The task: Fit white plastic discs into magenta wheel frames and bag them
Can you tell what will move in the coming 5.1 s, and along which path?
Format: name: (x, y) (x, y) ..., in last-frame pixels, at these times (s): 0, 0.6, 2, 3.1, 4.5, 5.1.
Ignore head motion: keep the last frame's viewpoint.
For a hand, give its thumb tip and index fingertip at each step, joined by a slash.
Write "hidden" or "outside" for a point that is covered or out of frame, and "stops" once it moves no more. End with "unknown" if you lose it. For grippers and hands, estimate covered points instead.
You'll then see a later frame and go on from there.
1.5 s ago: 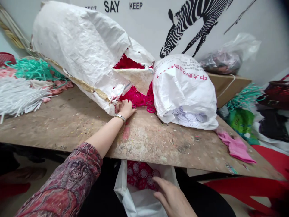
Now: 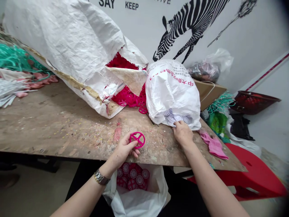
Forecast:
magenta wheel frame: (137, 140) (138, 142) (144, 156) (143, 152) (137, 174) (134, 191)
white plastic disc: hidden (168, 128) (145, 158) (143, 152) (140, 167) (136, 183)
left hand: (140, 140)/(138, 134) (141, 142)/(139, 135) (145, 153)/(147, 158) (143, 148)/(143, 149) (141, 173)/(143, 161) (138, 171)/(139, 158)
right hand: (174, 127)/(173, 125) (171, 127)/(171, 128) (148, 154)/(146, 155) (146, 152)/(144, 148) (144, 170)/(142, 160) (140, 180)/(137, 176)

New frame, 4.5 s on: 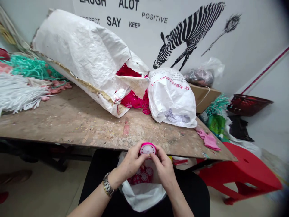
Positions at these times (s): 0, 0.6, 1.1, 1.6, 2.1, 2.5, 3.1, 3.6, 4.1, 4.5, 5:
magenta wheel frame: (148, 148) (146, 160) hidden hidden hidden hidden hidden hidden hidden hidden hidden
white plastic disc: (148, 151) (145, 163) hidden hidden hidden hidden hidden hidden hidden hidden hidden
magenta wheel frame: (147, 111) (147, 111) (147, 111) (149, 111) (149, 119) (150, 130) (154, 131) (150, 131) stops
white plastic disc: hidden hidden hidden hidden hidden hidden hidden hidden hidden (182, 119) (157, 133)
left hand: (149, 154)/(150, 147) (146, 153)/(146, 146) (144, 121)/(145, 120) (148, 115)/(148, 112) (146, 125)/(149, 124) (149, 136)/(152, 136) (150, 128)/(153, 134) (150, 131)/(149, 130) (149, 130)/(147, 130) (149, 130)/(146, 130) (151, 131)/(150, 131)
right hand: (151, 152)/(149, 147) (148, 162)/(145, 160) (150, 174)/(146, 168) (146, 187)/(138, 176) (161, 145)/(157, 140) (153, 129)/(152, 131) (158, 130)/(155, 131) (167, 130)/(163, 126) (176, 122)/(180, 123) (178, 121)/(177, 122) (159, 131)/(160, 133)

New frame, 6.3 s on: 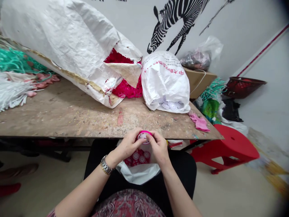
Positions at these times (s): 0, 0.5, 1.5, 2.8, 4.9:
magenta wheel frame: (144, 135) (143, 141) (141, 134) hidden hidden
white plastic disc: (144, 138) (142, 144) (141, 136) hidden hidden
bunch of magenta wheel frames: hidden hidden hidden (129, 87) (122, 87)
left hand: (146, 137)/(147, 136) (142, 145)/(144, 138) (140, 139)/(139, 129) (133, 97)/(132, 100) (117, 78)/(116, 76)
right hand: (147, 134)/(145, 136) (144, 143)/(142, 141) (143, 138)/(141, 133) (131, 168)/(129, 164) unknown

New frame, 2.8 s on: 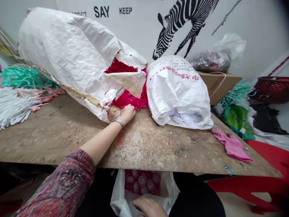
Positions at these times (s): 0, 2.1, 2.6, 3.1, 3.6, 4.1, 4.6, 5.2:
magenta wheel frame: (134, 107) hidden hidden (153, 148) (153, 147) (152, 147) (154, 146) (157, 144)
bunch of magenta wheel frames: (132, 98) (125, 98) (126, 102) (126, 106) (129, 118) (132, 127) (128, 129) (128, 129)
left hand: (136, 110)/(136, 113) (119, 88)/(118, 86) unknown

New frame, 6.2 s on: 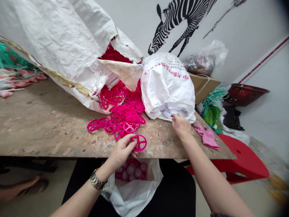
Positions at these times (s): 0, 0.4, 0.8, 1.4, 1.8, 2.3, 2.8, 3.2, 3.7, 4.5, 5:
magenta wheel frame: (139, 143) (139, 143) (138, 141) (141, 144) (143, 145) (145, 150) (143, 146) (144, 147) (148, 155) hidden hidden
white plastic disc: hidden hidden (172, 113) (145, 144) (143, 148) (145, 156) (143, 149) (144, 150) (148, 158) hidden hidden
left hand: (138, 141)/(139, 138) (138, 141)/(140, 138) (138, 139)/(138, 136) (142, 146)/(144, 141) (142, 148)/(144, 144) (144, 151)/(145, 155) (143, 150)/(144, 142) (144, 151)/(145, 145) (146, 161)/(148, 148) (141, 120)/(133, 109) (145, 136)/(144, 127)
right hand: (173, 118)/(171, 116) (169, 113)/(168, 114) (175, 114)/(173, 114) (150, 142)/(151, 146) (149, 146)/(147, 142) (149, 151)/(147, 153) (147, 150)/(147, 142) (146, 152)/(147, 144) (147, 156)/(149, 150) (141, 184)/(135, 175) (156, 156)/(157, 142)

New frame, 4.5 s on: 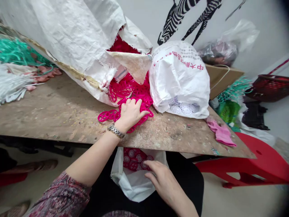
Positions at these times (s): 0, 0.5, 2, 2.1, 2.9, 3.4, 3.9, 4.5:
magenta wheel frame: hidden (152, 128) (147, 129) (147, 130) (154, 138) (155, 141) (153, 139) (154, 142)
white plastic disc: hidden hidden (181, 106) (178, 114) (155, 141) (154, 147) (153, 142) (154, 144)
left hand: (149, 112)/(141, 102) (154, 127)/(152, 119) (149, 131)/(147, 124) (149, 131)/(147, 124) (153, 140)/(156, 135) (155, 140)/(154, 146) (153, 143)/(155, 135) (152, 145)/(154, 133)
right hand: (148, 173)/(142, 164) (164, 147)/(165, 134) (181, 108)/(179, 112) (180, 112)/(177, 117) (157, 138)/(154, 135) (157, 142)/(154, 143) (155, 143)/(153, 135) (155, 143)/(153, 138)

